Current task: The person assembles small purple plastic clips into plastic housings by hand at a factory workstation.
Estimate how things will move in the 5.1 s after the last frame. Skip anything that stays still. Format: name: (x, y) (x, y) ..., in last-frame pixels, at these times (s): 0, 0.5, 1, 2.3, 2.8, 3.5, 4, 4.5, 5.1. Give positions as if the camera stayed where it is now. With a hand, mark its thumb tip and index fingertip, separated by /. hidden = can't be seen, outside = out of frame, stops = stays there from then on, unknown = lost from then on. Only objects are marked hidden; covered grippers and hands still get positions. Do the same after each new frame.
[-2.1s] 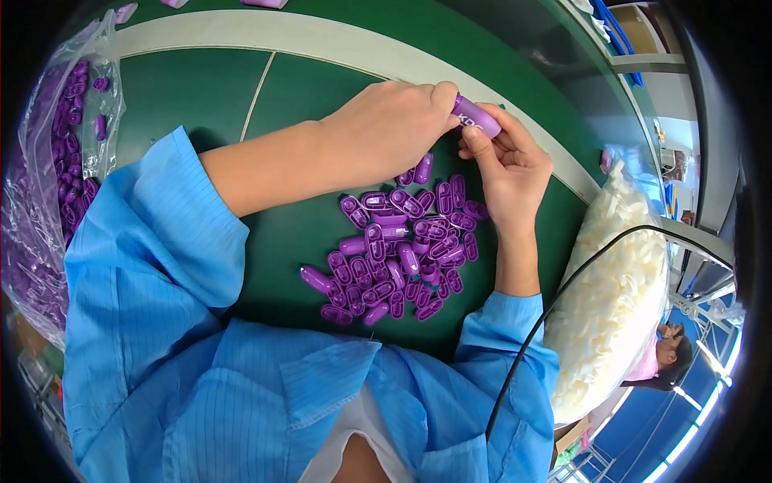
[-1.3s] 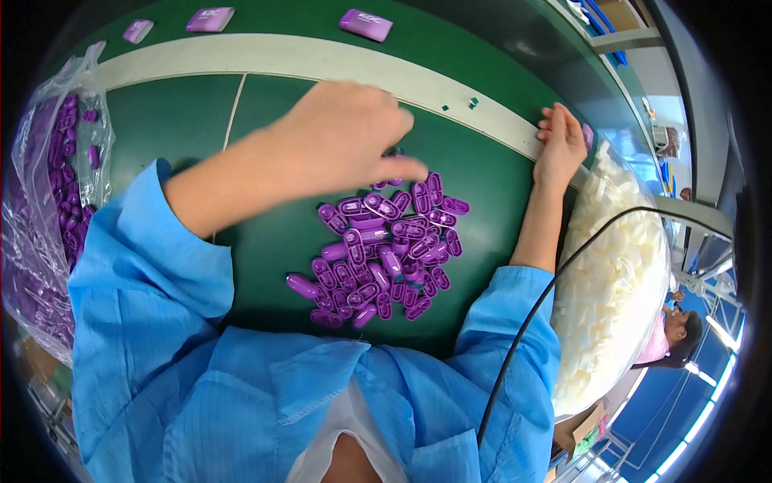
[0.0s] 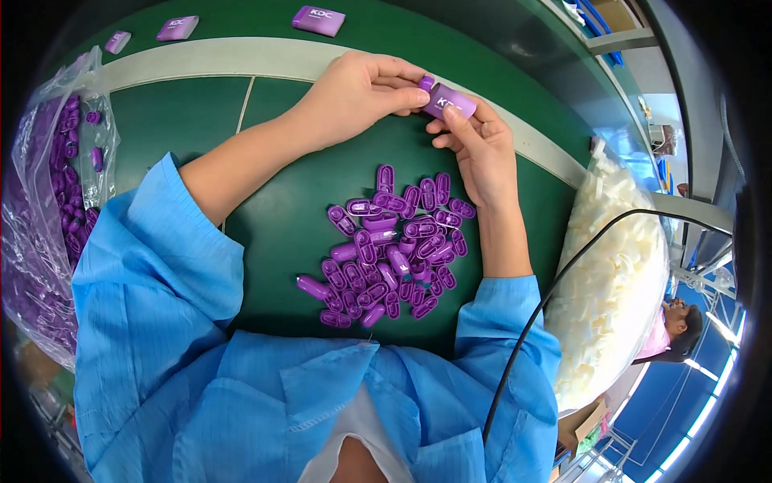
purple KDC housing: (450, 103) (439, 112) (439, 103) (343, 34) stops
purple KDC housing: hidden (566, 129) (566, 129) (566, 129) (566, 129) (566, 129) (550, 106) (453, 86) (437, 80)
pile of small purple clips: (390, 249) (390, 249) (390, 249) (390, 249) (390, 249) (420, 219) (402, 217) stops
small purple clip: hidden hidden hidden (396, 192) (380, 96) (386, 69) (424, 74) (413, 57) (408, 72)
left hand: (418, 96)/(423, 81) (420, 116)/(425, 91) (419, 101)/(426, 81) (377, 184)/(407, 181) (396, 107)/(403, 91) (389, 80)/(403, 56) (423, 84)/(434, 65) (412, 70)/(421, 63) (405, 80)/(412, 64)
right hand: (449, 107)/(440, 99) (439, 118)/(436, 103) (443, 111)/(444, 92) (510, 95)/(505, 91) (387, 331)/(419, 269) (479, 194)/(495, 169) (552, 95)/(566, 97) (461, 69)/(455, 84) (431, 89)/(434, 73)

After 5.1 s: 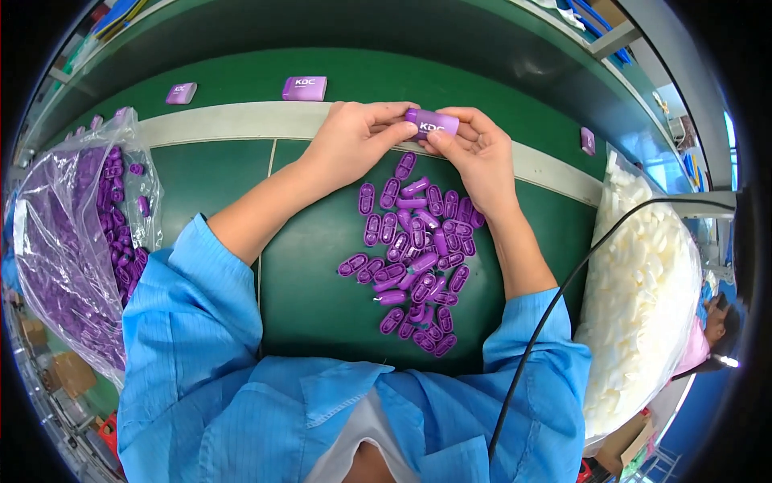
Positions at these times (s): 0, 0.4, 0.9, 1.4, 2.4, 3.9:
purple KDC housing: (434, 124) (426, 132) (387, 80) (224, 83) stops
purple KDC housing: (587, 140) (587, 140) (587, 140) (549, 122) (443, 131) (297, 82)
small purple clip: (411, 118) (415, 127) (368, 70) hidden hidden hidden
left hand: (409, 128)/(415, 110) (412, 143)/(415, 114) (374, 74)/(373, 58) (387, 178)/(406, 168) (413, 132)/(419, 112) (408, 178)/(426, 166)
right hand: (434, 132)/(436, 115) (435, 142)/(439, 120) (505, 101)/(503, 97) (535, 117)/(549, 102) (437, 139)/(437, 117) (507, 103)/(497, 95)

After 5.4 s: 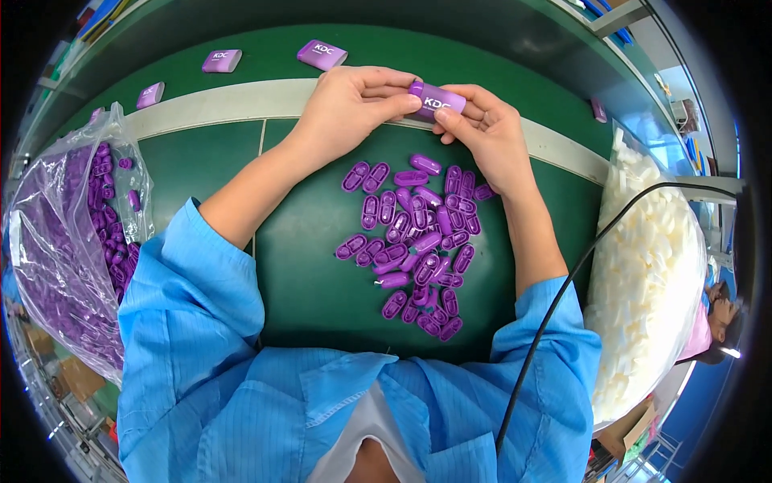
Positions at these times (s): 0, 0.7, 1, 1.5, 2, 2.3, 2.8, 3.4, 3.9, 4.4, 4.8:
purple KDC housing: (439, 103) (418, 110) (398, 69) (242, 65) stops
purple KDC housing: (598, 111) (598, 111) (598, 111) (561, 93) (506, 75) (446, 109) (445, 113) (441, 114) (431, 118) (433, 101) (357, 56)
small purple clip: (416, 91) (418, 101) (391, 58) hidden hidden hidden hidden hidden hidden hidden hidden
small purple clip: (425, 164) (425, 164) (425, 164) (436, 165) (410, 102) (417, 102) (418, 100) (421, 101) (419, 109) (416, 93) hidden
left hand: (413, 100)/(416, 82) (414, 118)/(417, 89) (396, 76)/(388, 54) (431, 171)/(440, 157) (418, 115)/(424, 101) (429, 111)/(434, 98) (422, 113)/(430, 90) (417, 112)/(424, 89) (418, 124)/(423, 98) (415, 106)/(417, 79) (401, 120)/(386, 105)
right hand: (439, 113)/(435, 96) (438, 118)/(441, 97) (468, 92)/(471, 77) (551, 83)/(558, 76) (516, 72)/(511, 71) (460, 110)/(446, 95) (454, 113)/(446, 93) (445, 121)/(441, 99) (444, 128)/(443, 102) (445, 113)/(449, 88) (503, 88)/(498, 83)

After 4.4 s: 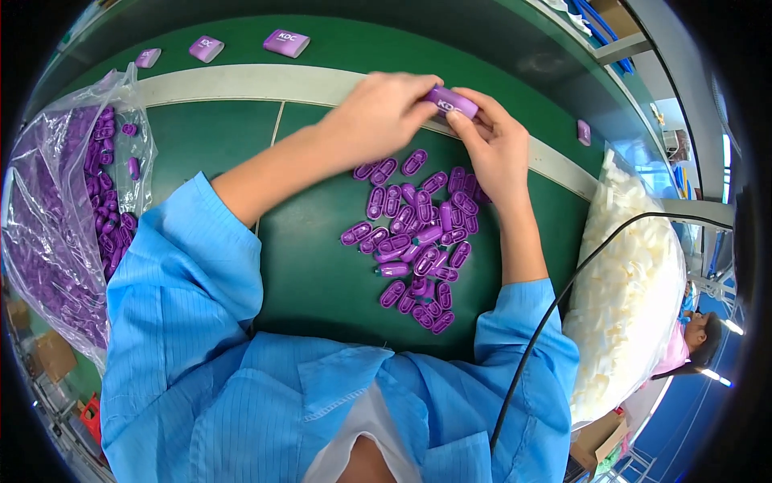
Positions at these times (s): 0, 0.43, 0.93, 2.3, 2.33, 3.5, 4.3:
purple KDC housing: (452, 103) (181, 54) stops
purple KDC housing: (584, 132) (584, 132) (574, 117) (460, 121) (461, 120) (453, 122) (432, 83)
small purple clip: (414, 162) (414, 162) (434, 116) (435, 107) (435, 106) (437, 113) (420, 73)
left hand: (428, 107)/(433, 81) (413, 118)/(401, 102) (433, 132)/(443, 117) (432, 118)/(438, 96) (431, 117)/(437, 96) (437, 123)/(447, 109) (423, 82)/(422, 64)
right hand: (455, 116)/(460, 94) (509, 100)/(503, 95) (566, 113)/(581, 112) (452, 128)/(452, 109) (453, 128)/(453, 108) (457, 132)/(456, 109) (480, 106)/(484, 87)

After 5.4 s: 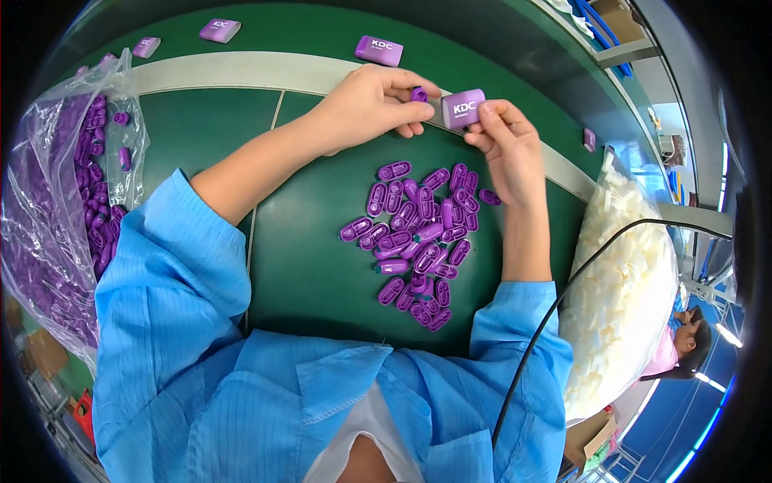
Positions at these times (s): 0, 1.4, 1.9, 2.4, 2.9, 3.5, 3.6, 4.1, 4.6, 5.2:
purple KDC housing: (463, 109) (443, 118) (446, 116) (398, 56) (215, 38) stops
purple KDC housing: (589, 139) (589, 139) (589, 139) (589, 139) (555, 102) (451, 116) (451, 120) (454, 120) (449, 127) (325, 41)
small purple clip: (394, 170) (394, 170) (394, 170) (394, 170) (417, 167) (431, 100) (424, 105) (433, 108) (426, 119) hidden
left hand: (431, 115)/(437, 103) (419, 123)/(420, 105) (419, 124)/(420, 95) (386, 66)/(401, 53) (398, 167)/(423, 158) (427, 111)/(438, 94) (427, 119)/(437, 96) (427, 119)/(436, 97) (421, 134)/(430, 103) (376, 99)/(396, 89)
right hand: (487, 106)/(477, 107) (443, 130)/(449, 107) (440, 131)/(451, 108) (514, 101)/(510, 92) (546, 95)/(566, 93) (448, 124)/(445, 106) (443, 130)/(442, 110) (446, 130)/(447, 111) (441, 140)/(447, 114) (513, 102)/(509, 95)

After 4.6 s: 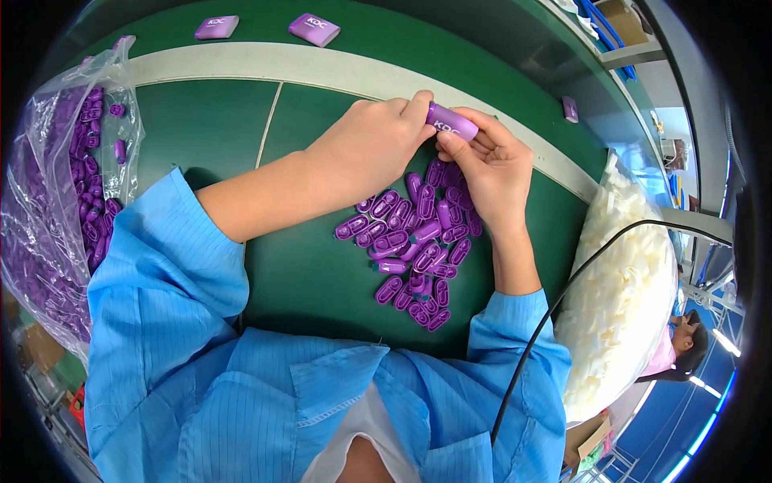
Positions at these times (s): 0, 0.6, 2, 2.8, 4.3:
purple KDC housing: (452, 123) (328, 34) stops
purple KDC housing: (569, 109) (569, 109) (531, 121) (669, 337) (663, 338)
left hand: (424, 129)/(435, 98) (378, 92)/(400, 82) (430, 99)/(447, 79) (418, 95)/(430, 87) (427, 88)/(439, 86)
right hand: (445, 136)/(451, 109) (518, 100)/(514, 94) (520, 132)/(516, 111) (672, 330)/(672, 323) (661, 338)/(663, 329)

